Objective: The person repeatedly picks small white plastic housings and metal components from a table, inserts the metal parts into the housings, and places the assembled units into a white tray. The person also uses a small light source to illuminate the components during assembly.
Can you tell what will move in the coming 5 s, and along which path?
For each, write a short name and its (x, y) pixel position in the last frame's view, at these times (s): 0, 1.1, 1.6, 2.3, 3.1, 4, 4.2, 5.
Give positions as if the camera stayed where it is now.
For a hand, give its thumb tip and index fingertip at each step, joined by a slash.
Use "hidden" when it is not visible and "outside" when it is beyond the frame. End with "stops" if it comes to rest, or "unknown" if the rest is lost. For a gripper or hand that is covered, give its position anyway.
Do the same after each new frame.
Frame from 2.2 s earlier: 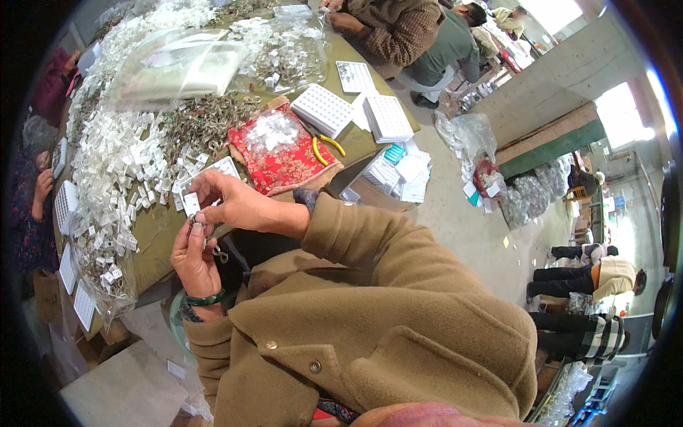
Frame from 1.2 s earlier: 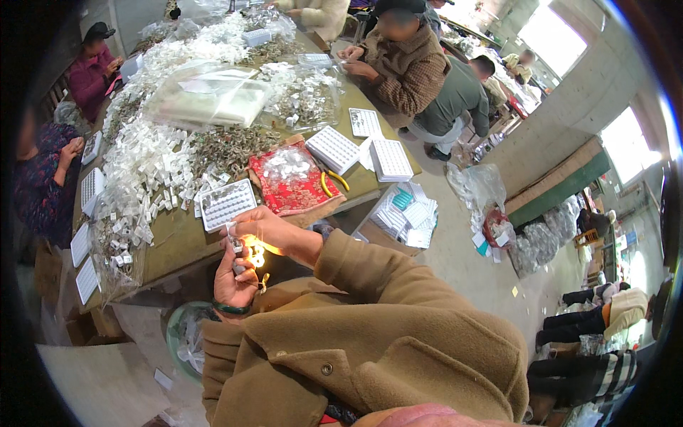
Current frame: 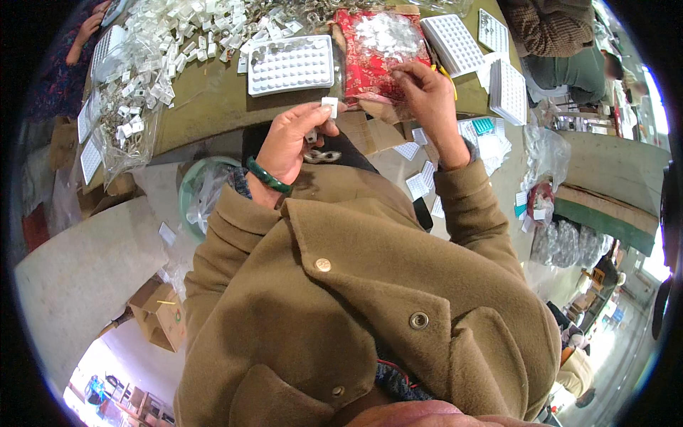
white keychain light with metal clasp: (328, 111) (341, 92) (348, 85) (320, 92) (308, 105) (307, 104) (301, 96) hidden
left hand: (324, 110)/(340, 109) (326, 85)/(348, 88) (333, 78)/(350, 85) (301, 84)/(320, 93) (293, 93)/(306, 108) (301, 98)/(310, 105) (305, 97)/(304, 108) (123, 89)/(114, 84)
right hand: (397, 75)/(397, 71) (388, 58)/(379, 50) (381, 67)/(374, 64) (334, 83)/(331, 81) (318, 99)/(317, 98) (321, 101)/(313, 90) (315, 97)/(308, 89) (328, 21)/(328, 16)

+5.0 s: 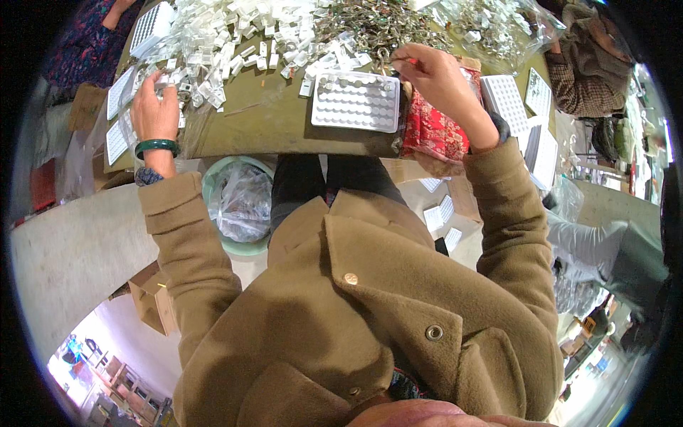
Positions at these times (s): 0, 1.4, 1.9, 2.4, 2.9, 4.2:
metal keychain clasp with green circuit board: (385, 58) (428, 43) (424, 54) (420, 53) (413, 50) (399, 54)
left hand: (169, 79)/(158, 70) (336, 104)/(349, 93) (391, 38)/(405, 53) (399, 35)/(408, 43) (395, 37)/(400, 33) (375, 40)/(380, 48)
right hand: (400, 63)/(400, 57) (443, 43)/(430, 34) (445, 59)/(437, 44) (438, 51)/(426, 46) (431, 50)/(423, 45) (417, 50)/(408, 43)

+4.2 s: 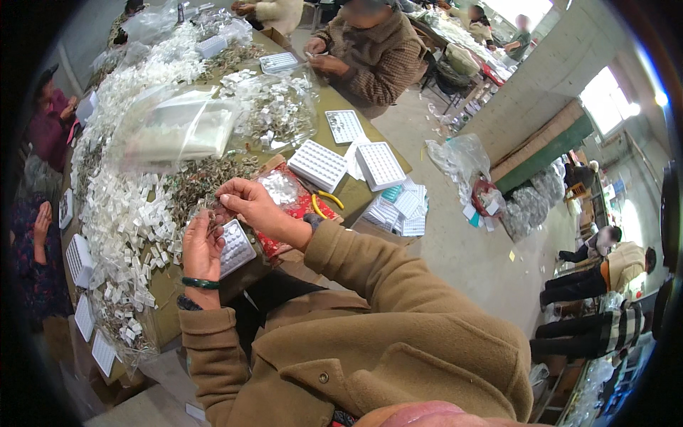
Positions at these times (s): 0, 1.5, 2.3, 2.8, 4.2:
metal keychain clasp with green circuit board: (218, 207) (213, 215) (211, 266) (215, 261) (211, 258)
left hand: (200, 210)/(208, 211) (171, 270)/(168, 266) (206, 270)/(207, 266) (216, 268)/(216, 266) (156, 264)/(157, 258)
right hand: (223, 197)/(217, 196) (214, 208)/(207, 204) (207, 257)/(200, 244) (218, 259)/(220, 258) (202, 251)/(203, 249)

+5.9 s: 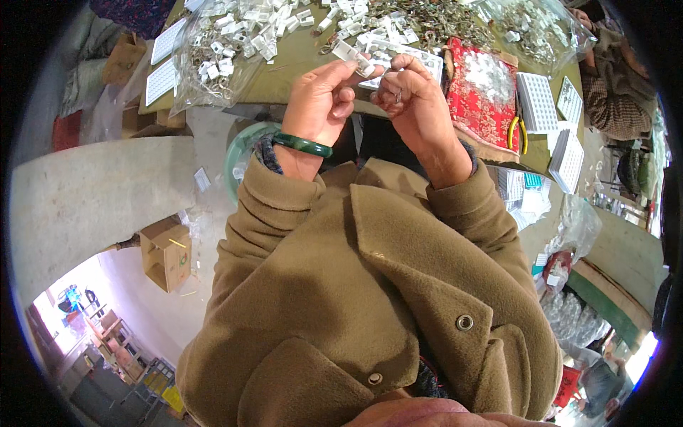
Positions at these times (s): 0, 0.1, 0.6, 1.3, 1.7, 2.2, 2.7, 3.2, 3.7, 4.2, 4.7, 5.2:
metal keychain clasp with green circuit board: (393, 91) (395, 91) (388, 96) (408, 115) (409, 102) (411, 105) (404, 110) (405, 110) (408, 104) (406, 102) (407, 108) (408, 115)
small white plastic housing: (353, 59) (357, 60) (363, 65) (393, 79) (392, 71) (398, 78) (391, 82) (392, 74) (397, 71) (393, 79) (398, 63) (405, 80)
left hand: (348, 62)/(361, 57) (345, 61)/(361, 57) (354, 72)/(368, 71) (390, 88)/(397, 88) (387, 80)/(397, 79) (396, 82)/(402, 80) (388, 86)/(394, 84) (385, 77)/(394, 81) (390, 81)/(397, 80) (394, 86)/(399, 80) (387, 77)/(398, 76) (386, 83)/(396, 79)
right hand: (393, 76)/(395, 63) (396, 75)/(398, 65) (432, 82)/(423, 82) (439, 65)/(437, 56) (431, 63)/(430, 55) (411, 80)/(417, 72) (409, 88)/(404, 81) (423, 59)/(419, 51) (413, 73)/(415, 62) (410, 83)/(405, 76) (400, 63)/(395, 65) (411, 65)/(389, 71)

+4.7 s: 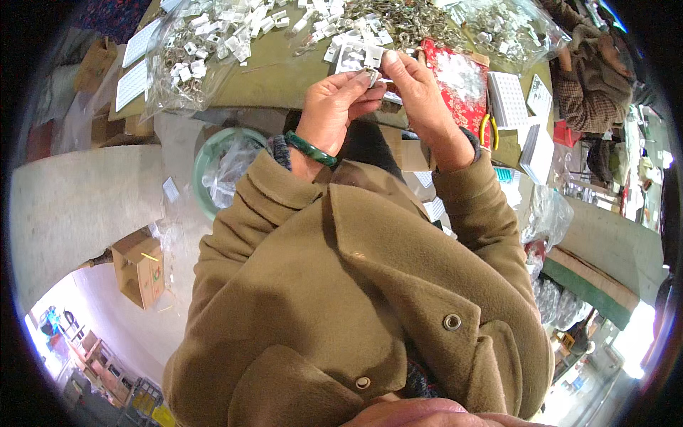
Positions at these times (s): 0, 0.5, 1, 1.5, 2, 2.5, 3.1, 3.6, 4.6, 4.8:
metal keychain clasp with green circuit board: (382, 108) (383, 115) (384, 115) hidden hidden hidden (413, 129) (409, 124) (400, 114) (343, 96)
small white plastic housing: (374, 64) (381, 80) (378, 87) (389, 107) (410, 114) (406, 114) (432, 98) (438, 96) (407, 84) hidden
left hand: (363, 77)/(374, 76) (362, 84)/(371, 79) (360, 79)/(376, 84) (379, 98)/(391, 109) (406, 112)/(416, 120) (401, 111)/(409, 118) (421, 93)/(432, 100) (431, 90)/(442, 96) (407, 87)/(408, 90) (342, 61)/(352, 58)
right hand: (377, 64)/(370, 66) (387, 66)/(365, 72) (390, 96)/(373, 72) (396, 122)/(395, 100) (449, 94)/(451, 90) (451, 99)/(454, 99) (463, 98)/(458, 93) (448, 98)/(447, 94) (422, 89)/(420, 82) (390, 60)/(386, 52)

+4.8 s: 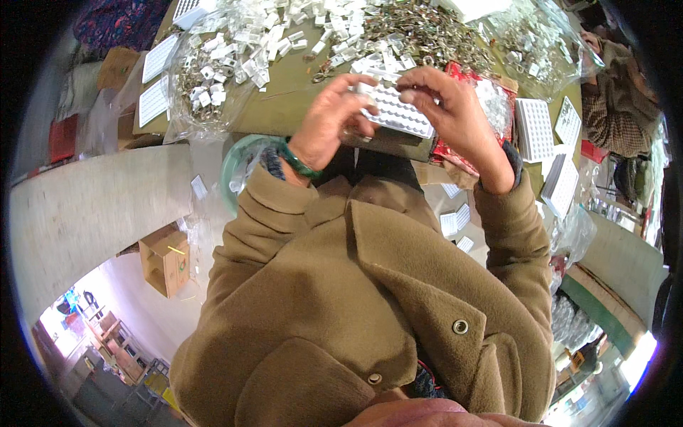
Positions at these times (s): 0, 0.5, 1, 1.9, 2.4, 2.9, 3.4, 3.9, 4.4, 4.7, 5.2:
metal keychain clasp with green circuit board: (323, 72) (315, 71) (311, 78) (343, 126) (400, 119) (405, 122) (424, 134) (421, 137) (398, 140) (391, 141) (379, 152)
small white plastic housing: hidden hidden hidden hidden hidden hidden hidden hidden (345, 68) (385, 104) (379, 115)
left hand: (360, 96)/(371, 90) (299, 91)/(305, 84) (297, 73)/(304, 67) (338, 113)/(338, 123) (390, 116)/(393, 115) (398, 119)/(398, 116) (400, 148)/(400, 145) (313, 45)/(306, 43) (341, 70)/(345, 57) (370, 117)/(376, 101) (361, 126)/(373, 105)
right hand: (409, 97)/(406, 87) (326, 58)/(333, 56) (316, 74)/(322, 79) (361, 112)/(358, 96) (405, 115)/(406, 116) (409, 119)/(414, 115) (432, 128)/(434, 125) (427, 118)/(431, 120) (403, 113)/(406, 116) (397, 118)/(394, 116) (389, 128)/(383, 125)

